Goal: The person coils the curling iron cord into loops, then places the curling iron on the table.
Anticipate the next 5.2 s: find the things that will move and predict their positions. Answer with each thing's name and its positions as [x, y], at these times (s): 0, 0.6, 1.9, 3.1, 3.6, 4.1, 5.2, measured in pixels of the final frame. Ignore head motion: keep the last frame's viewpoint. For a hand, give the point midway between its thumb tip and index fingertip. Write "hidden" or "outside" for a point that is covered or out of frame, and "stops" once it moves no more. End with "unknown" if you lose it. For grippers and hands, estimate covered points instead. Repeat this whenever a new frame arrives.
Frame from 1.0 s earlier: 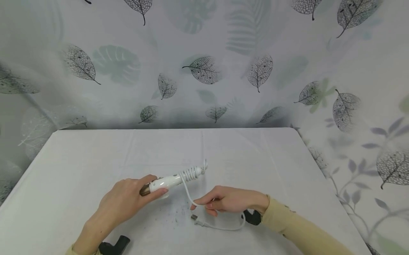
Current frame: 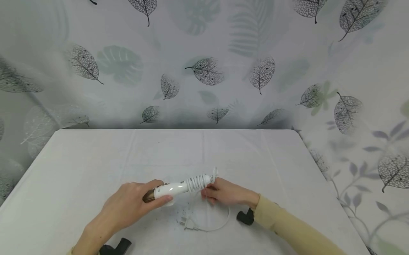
white curling iron with cord: [174, 189] [179, 198] [177, 195] [173, 188] [173, 188] [178, 194] [181, 198]
left hand: [169, 195] [175, 203] [172, 203] [169, 195] [170, 195] [174, 201] [177, 205]
right hand: [204, 196] [201, 182] [197, 184] [196, 208] [199, 211] [205, 193] [205, 174]

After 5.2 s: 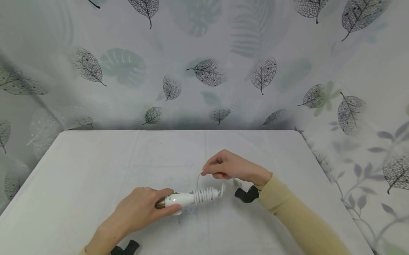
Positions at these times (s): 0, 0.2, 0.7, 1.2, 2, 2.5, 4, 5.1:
white curling iron with cord: [182, 199] [182, 199] [182, 198] [178, 193] [177, 189] [179, 191] [185, 203] [181, 194]
left hand: [179, 206] [178, 206] [178, 204] [176, 200] [173, 196] [175, 197] [180, 209] [177, 201]
right hand: [206, 175] [207, 178] [197, 178] [199, 187] [204, 227] [208, 224] [203, 176] [198, 211]

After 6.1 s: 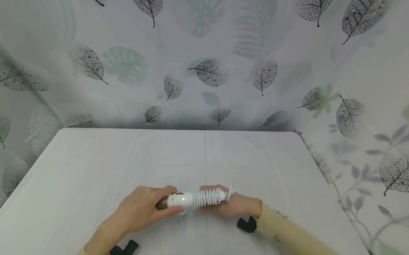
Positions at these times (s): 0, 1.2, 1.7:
white curling iron with cord: [185, 200] [189, 207] hidden
right hand: [199, 209] [204, 195] unknown

